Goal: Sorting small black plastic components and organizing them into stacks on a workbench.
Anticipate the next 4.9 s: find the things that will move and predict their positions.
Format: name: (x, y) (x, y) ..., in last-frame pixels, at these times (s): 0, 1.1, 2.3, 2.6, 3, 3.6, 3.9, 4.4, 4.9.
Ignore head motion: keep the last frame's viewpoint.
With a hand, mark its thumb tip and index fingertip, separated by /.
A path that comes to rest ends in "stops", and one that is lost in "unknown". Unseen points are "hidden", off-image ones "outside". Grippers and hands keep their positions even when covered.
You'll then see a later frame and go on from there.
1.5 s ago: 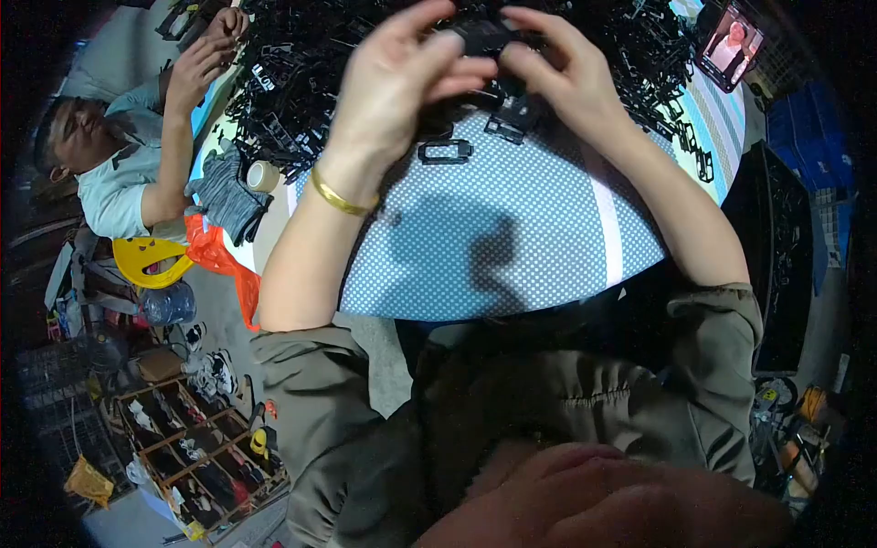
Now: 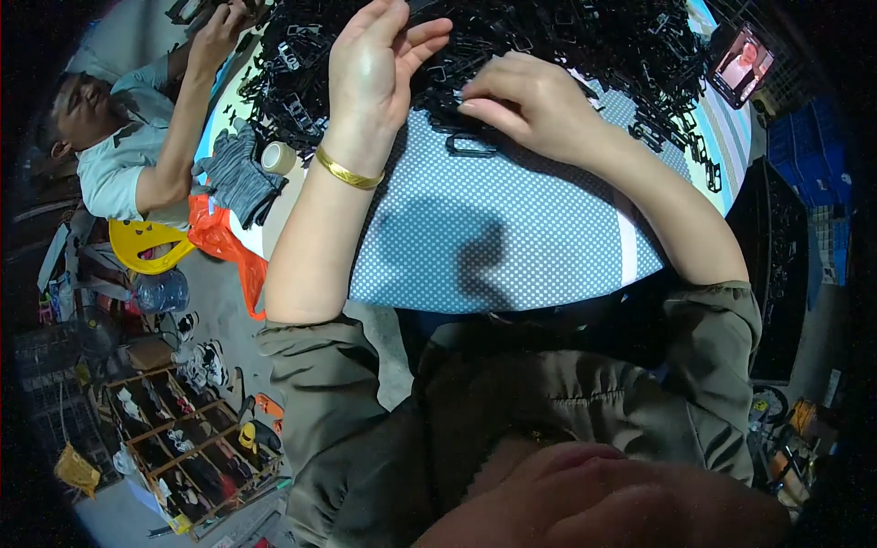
black plastic buckle: hidden (495, 70) (583, 146) (576, 219) (560, 215) stops
black plastic buckle: hidden hidden hidden hidden hidden (478, 38) (487, 57) stops
left hand: (395, 2)/outside (487, 60)/(504, 62) (579, 147)/(583, 122) (601, 230)/(612, 207) (487, 72)/(496, 43) (452, 34)/(453, 22) (466, 43)/(488, 43) stops
right hand: (476, 111)/(472, 92) (511, 59)/(494, 32) (528, 38)/(513, 34) (494, 79)/(480, 59) (501, 65)/(495, 66) (535, 44)/(523, 14) (517, 57)/(507, 39) (514, 56)/(505, 38) (519, 61)/(511, 46)

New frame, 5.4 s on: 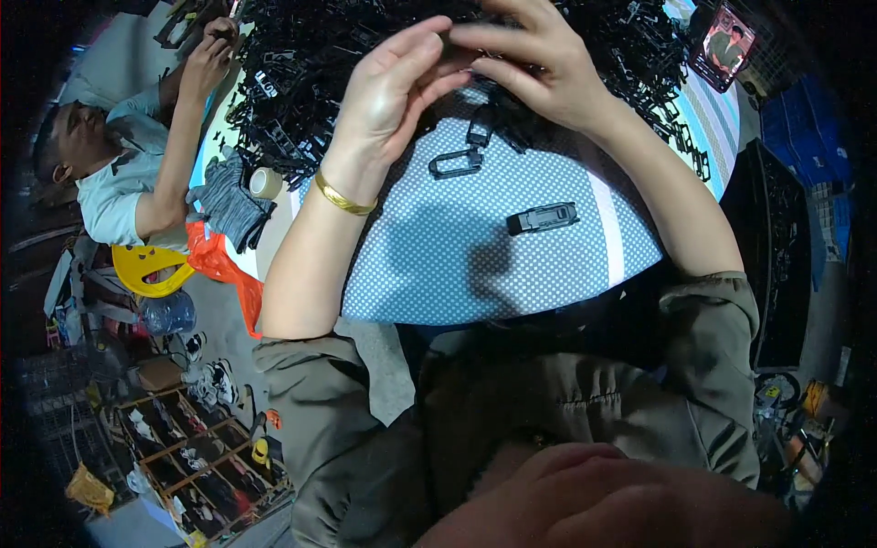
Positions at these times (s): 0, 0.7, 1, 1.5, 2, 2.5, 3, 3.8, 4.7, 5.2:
black plastic buckle: (454, 55) (463, 55) (474, 65) (469, 66) (464, 55) (557, 165) (575, 251) stops
black plastic buckle: hidden hidden hidden hidden hidden hidden hidden (422, 54) (469, 66) (480, 52)
left hand: (430, 38)/(449, 26) (436, 56)/(446, 44) (454, 65)/(465, 51) (461, 71)/(458, 52) (457, 61)/(449, 35) (546, 164)/(550, 145) (419, 71)/(411, 63) (436, 55)/(416, 34) (444, 58)/(466, 56) (431, 42)/(453, 26)
right hand: (481, 67)/(469, 42) (494, 41)/(481, 33) (487, 50)/(487, 46) (482, 62)/(489, 55) (481, 72)/(486, 69) (525, 51)/(530, 58) (524, 83)/(528, 71) (495, 61)/(498, 47) (488, 66)/(474, 45) (481, 60)/(468, 30)

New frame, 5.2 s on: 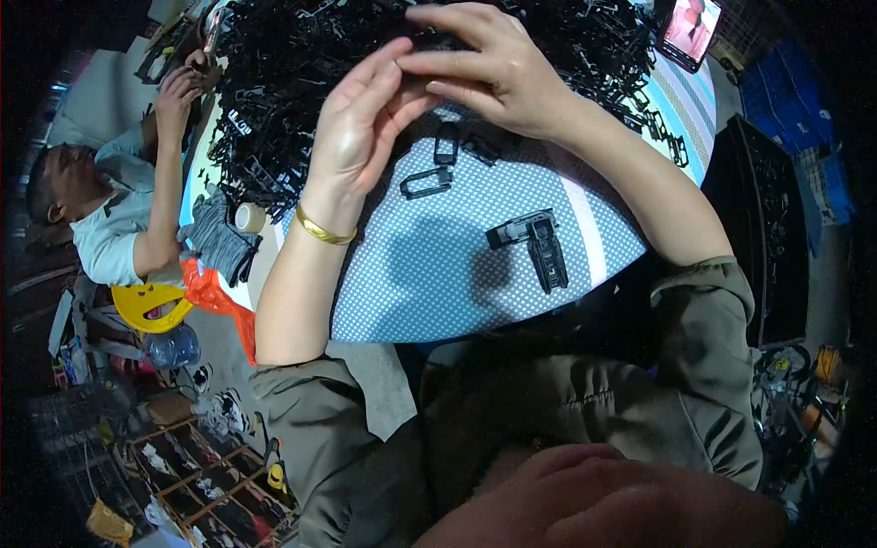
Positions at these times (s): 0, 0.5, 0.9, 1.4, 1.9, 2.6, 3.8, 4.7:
black plastic buckle: (415, 75) (406, 68) (405, 76) (417, 90) (436, 77) (563, 186) stops
black plastic open frame: (447, 142) (447, 142) (447, 76) hidden hidden hidden hidden hidden
left hand: (386, 64)/(409, 44) (374, 69)/(391, 59) (374, 71)/(390, 63) (422, 86)/(422, 68) (436, 80)/(434, 43) (445, 95)/(433, 47) (423, 94)/(434, 85) (397, 70)/(414, 50)
right hand: (435, 77)/(417, 48) (471, 141)/(465, 111) (460, 91)/(445, 64) (457, 96)/(432, 68) (462, 45)/(456, 53) (464, 85)/(460, 64) (476, 94)/(459, 74) (438, 76)/(431, 43)

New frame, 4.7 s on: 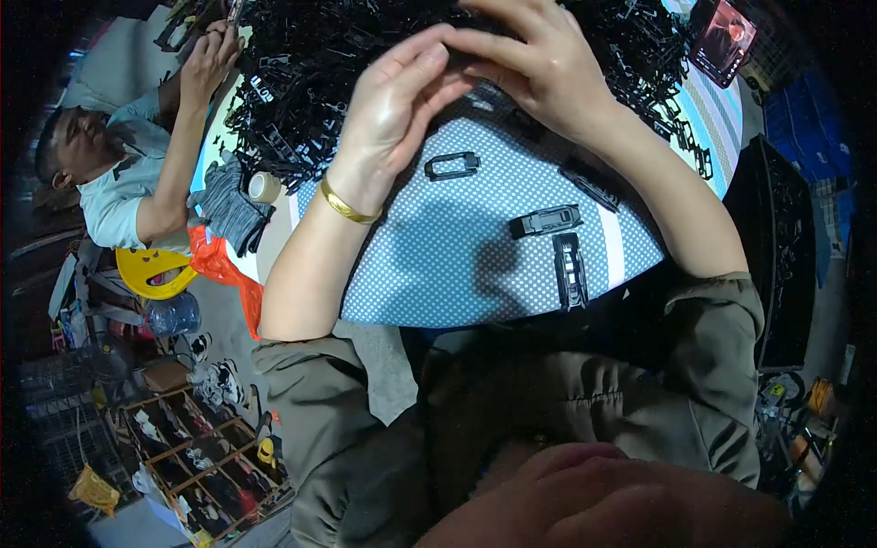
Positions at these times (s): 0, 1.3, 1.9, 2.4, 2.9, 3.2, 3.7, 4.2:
black plastic buckle: (459, 63) (455, 60) (457, 52) (555, 198) (546, 273) stops
black plastic buckle: hidden hidden hidden hidden hidden (461, 57) (491, 125) (463, 88)
left hand: (434, 49)/(451, 32) (453, 66)/(435, 44) (451, 57)/(443, 30) (547, 197)/(559, 176) (481, 95)/(486, 61) (476, 80)/(470, 42) (490, 120)/(486, 105) (478, 100)/(471, 81)
right hand: (477, 59)/(475, 24) (481, 47)/(480, 62) (476, 55)/(468, 38) (508, 50)/(511, 36) (512, 80)/(500, 57) (539, 60)/(545, 48) (539, 91)/(520, 66) (540, 74)/(528, 47)

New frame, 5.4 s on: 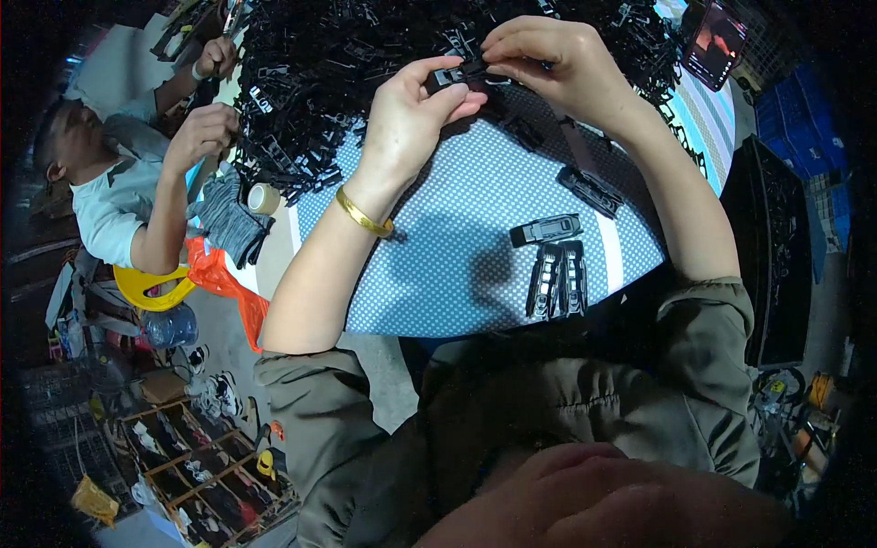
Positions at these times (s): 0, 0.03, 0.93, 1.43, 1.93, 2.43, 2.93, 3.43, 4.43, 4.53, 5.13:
black plastic buckle: (456, 77) (455, 77) (466, 64) (469, 79) (467, 83) (466, 69) (556, 202) (549, 206) stops
black plastic buckle: hidden hidden hidden hidden hidden hidden hidden hidden (458, 78) (457, 76) (480, 72)
small black plastic clip: (523, 133) (523, 133) (523, 133) (523, 133) (523, 133) (523, 133) (523, 133) (513, 114) hidden hidden hidden
left hand: (462, 87)/(457, 64) (462, 87)/(457, 64) (443, 67)/(452, 54) (434, 75)/(449, 67) (450, 80)/(468, 69) (454, 65)/(460, 41) (550, 207)/(564, 178) (473, 70)/(489, 54) (435, 72)/(454, 64) (433, 72)/(452, 64) (439, 65)/(453, 50)
right hand: (497, 70)/(487, 56) (498, 70)/(488, 55) (530, 67)/(540, 55) (495, 57)/(486, 50) (476, 86)/(485, 69) (479, 74)/(476, 70) (526, 39)/(521, 25) (519, 136)/(515, 111) (477, 75)/(469, 57) (479, 74)/(472, 56) (520, 5)/outside

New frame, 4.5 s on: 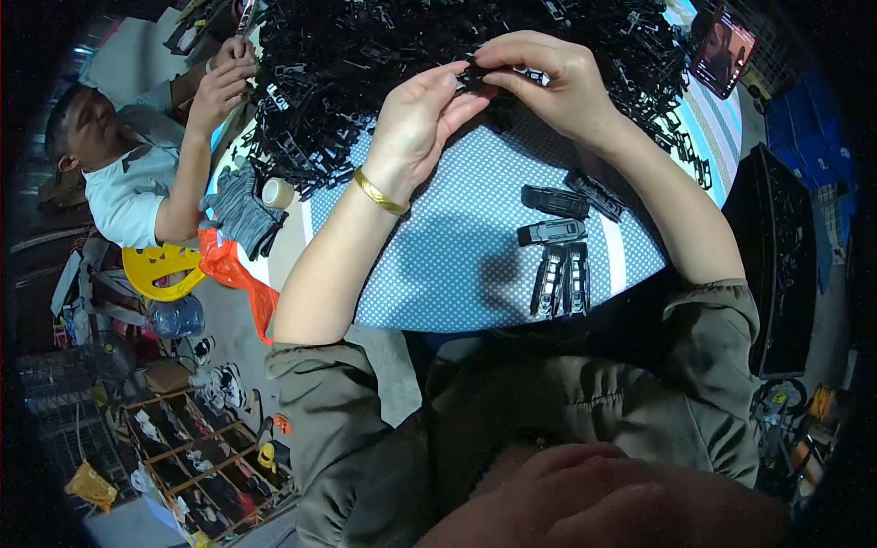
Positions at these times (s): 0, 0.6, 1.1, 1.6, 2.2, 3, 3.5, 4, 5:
black plastic buckle: (471, 78) (494, 75) (536, 171) (538, 174) (478, 83) (473, 96) (498, 92) (571, 243) (571, 243)
left hand: (448, 74)/(466, 67) (454, 68)/(468, 53) (536, 169)/(545, 155) (536, 170)/(547, 162) (452, 75)/(472, 70) (476, 91)/(479, 75) (481, 86)/(480, 59) (486, 100)/(489, 88) (457, 63)/(458, 48)
right hand: (492, 77)/(486, 60) (533, 12)/outside (537, 61)/(527, 46) (459, 29)/(472, 23) (501, 88)/(490, 77) (488, 109)/(466, 75) (516, 42)/(494, 55) (511, 124)/(507, 110) (513, 70)/(492, 42)

